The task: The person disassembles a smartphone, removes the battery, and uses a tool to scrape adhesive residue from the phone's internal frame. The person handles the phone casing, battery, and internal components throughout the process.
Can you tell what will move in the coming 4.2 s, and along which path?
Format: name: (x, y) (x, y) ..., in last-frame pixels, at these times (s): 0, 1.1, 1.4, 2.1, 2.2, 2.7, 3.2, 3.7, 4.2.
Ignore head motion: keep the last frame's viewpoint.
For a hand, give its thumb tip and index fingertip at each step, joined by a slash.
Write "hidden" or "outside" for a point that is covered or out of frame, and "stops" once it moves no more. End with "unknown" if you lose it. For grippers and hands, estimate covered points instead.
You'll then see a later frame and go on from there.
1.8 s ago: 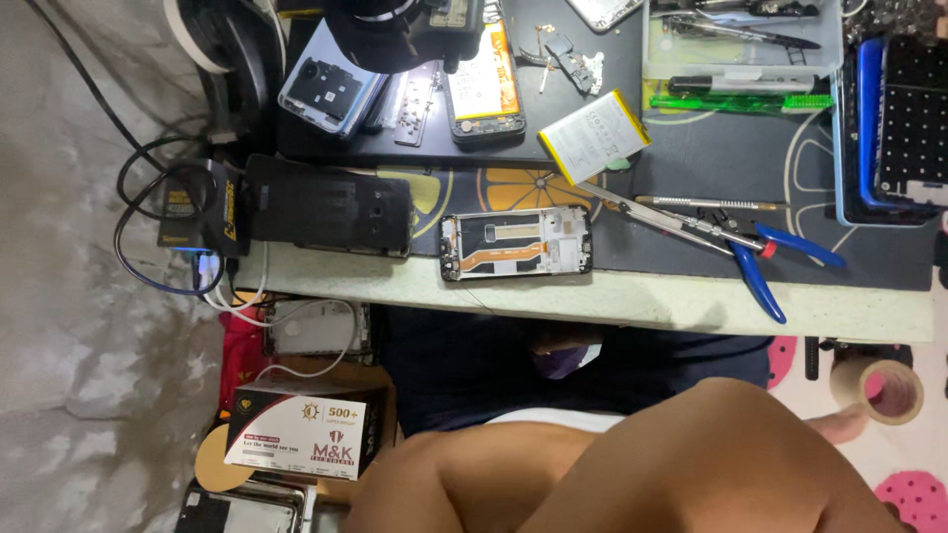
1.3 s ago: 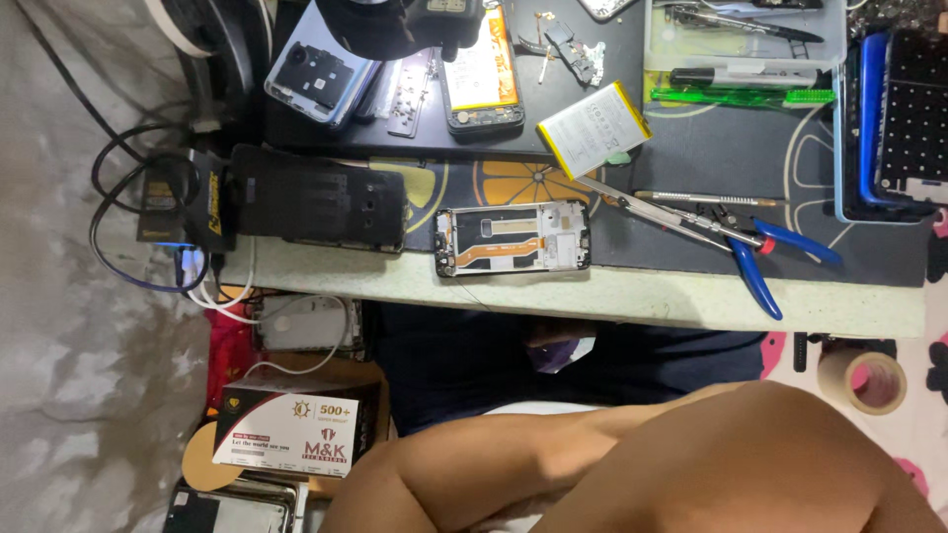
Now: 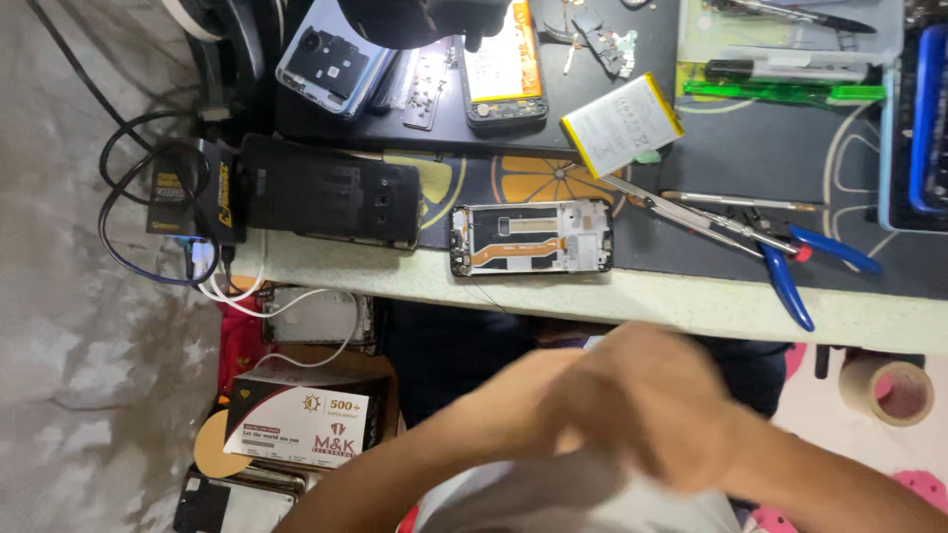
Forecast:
phone frame with orange ribbon cable: (530, 240) (548, 238) (551, 240) (528, 247) (528, 247) (535, 247) (548, 263) (579, 285) (572, 295)
left hand: (606, 432)/(628, 403) (537, 277)/(545, 238) (541, 278)/(548, 237) (426, 262)/(420, 252) (429, 276)/(423, 267) (490, 293)/(480, 259) (501, 292)/(485, 269) (514, 283)/(491, 231) (542, 268)/(551, 233)
right hand: (582, 361)/(588, 361) (666, 276)/(675, 271) (665, 274)/(674, 268) (677, 277)/(680, 278) (677, 276)/(678, 277) (597, 301)/(611, 235) (605, 316)/(621, 240) (612, 351)/(659, 295) (611, 365)/(663, 308)

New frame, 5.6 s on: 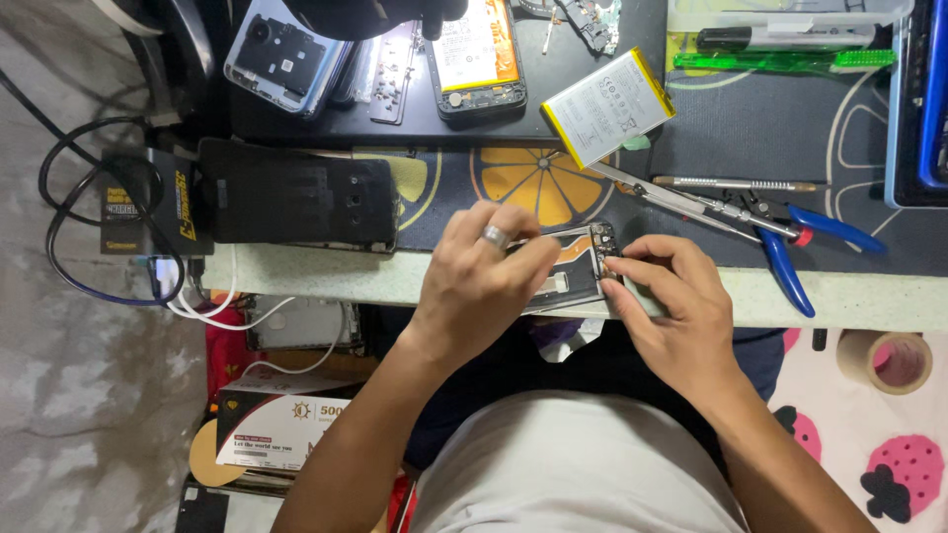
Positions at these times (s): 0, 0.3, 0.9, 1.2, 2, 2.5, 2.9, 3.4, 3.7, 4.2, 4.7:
phone frame with orange ribbon cable: (545, 271) (532, 275) (528, 280) (532, 281) (545, 262) (494, 258) (505, 255) (494, 249) (488, 252) (495, 255) (495, 264)
left hand: (553, 257)/(545, 251) (514, 291)/(506, 267) (494, 288)/(485, 272) (482, 291)/(488, 275) (479, 295)/(442, 276) (433, 253)/(511, 159) (436, 250)/(541, 169) (441, 257)/(529, 184) (436, 260)/(510, 181) (436, 266)/(523, 178) (441, 281)/(526, 183)
right hand: (607, 286)/(612, 259) (605, 270)/(606, 243) (611, 273)/(616, 243) (592, 316)/(612, 245) (583, 296)/(585, 289) (528, 316)/(536, 302) (512, 293)/(515, 288) (515, 275)/(523, 279) (521, 265)/(528, 271) (518, 280)/(527, 273) (513, 292)/(521, 294)

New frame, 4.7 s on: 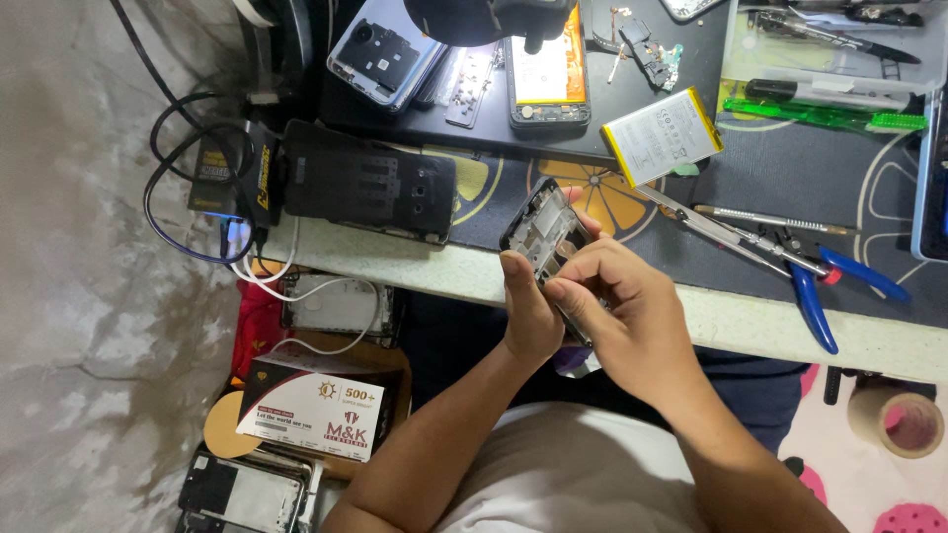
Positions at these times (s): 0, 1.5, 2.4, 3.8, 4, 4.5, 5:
left hand: (501, 263)/(574, 196) (493, 259)/(561, 191) (495, 257)/(571, 196) (499, 264)/(581, 202) (502, 269)/(575, 202) (488, 277)/(556, 206) (499, 275)/(561, 202)
right hand: (557, 286)/(563, 290) (558, 332)/(568, 306) (560, 302)/(569, 301) (559, 299)/(569, 296) (560, 296)/(571, 291) (603, 280)/(607, 287) (625, 296)/(624, 293)

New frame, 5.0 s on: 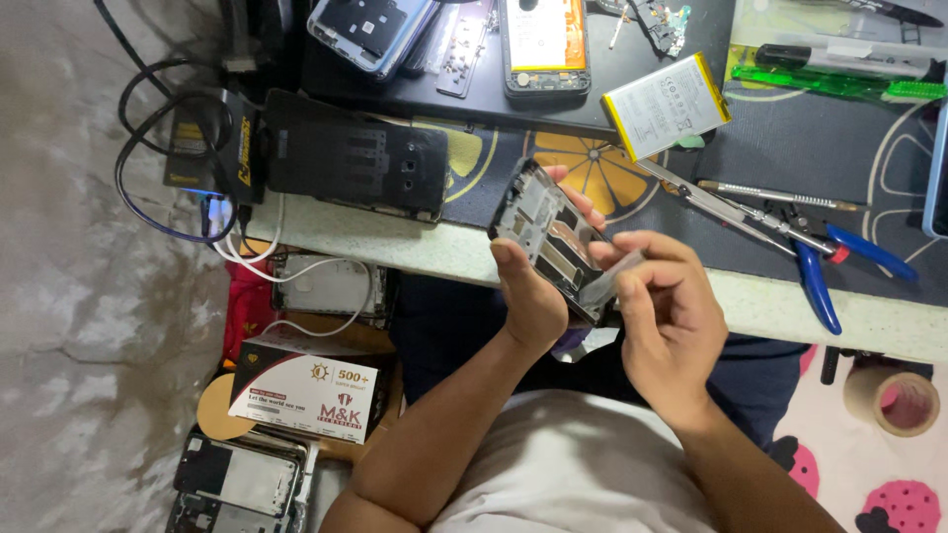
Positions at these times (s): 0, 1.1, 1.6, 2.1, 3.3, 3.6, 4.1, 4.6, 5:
phone frame with orange ribbon cable: (555, 240) (549, 239) (544, 244) (551, 246) (562, 241) (561, 242) (563, 241) (570, 241) (636, 227)
small translucent adhesive strip: (610, 278) (590, 281) (676, 252) (868, 248) outside (946, 123) (937, 123) stops
left hand: (494, 255)/(560, 175) (489, 257)/(556, 177) (462, 222)/(557, 171) (474, 210)/(567, 167) (488, 209)/(576, 165) (487, 209)/(577, 165) (488, 207)/(576, 166) (486, 202)/(588, 165) (572, 213)/(607, 205)
right hand: (627, 275)/(626, 272) (585, 299)/(595, 296) (683, 250)/(691, 253) (898, 247)/(885, 223) (933, 162)/(932, 153) (942, 157)/(927, 157) outside (686, 274)/(698, 217) (648, 289)/(647, 262)

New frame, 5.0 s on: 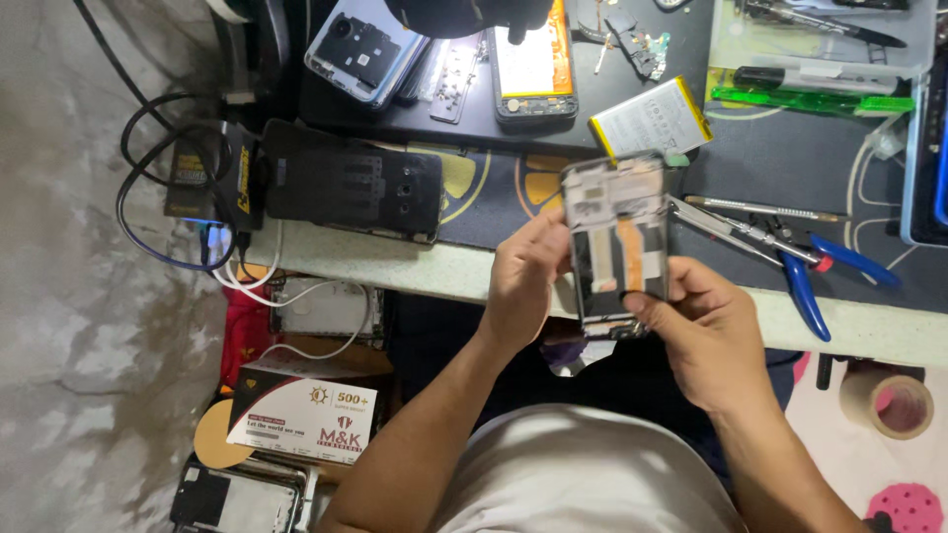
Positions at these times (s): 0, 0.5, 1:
phone frame with orange ribbon cable: (618, 244) (638, 243) (631, 240)
left hand: (556, 234)/(590, 225) (615, 272)/(627, 251) (629, 259)/(629, 236)
right hand: (633, 303)/(631, 277) (643, 296)/(649, 268) (643, 293)/(640, 254)

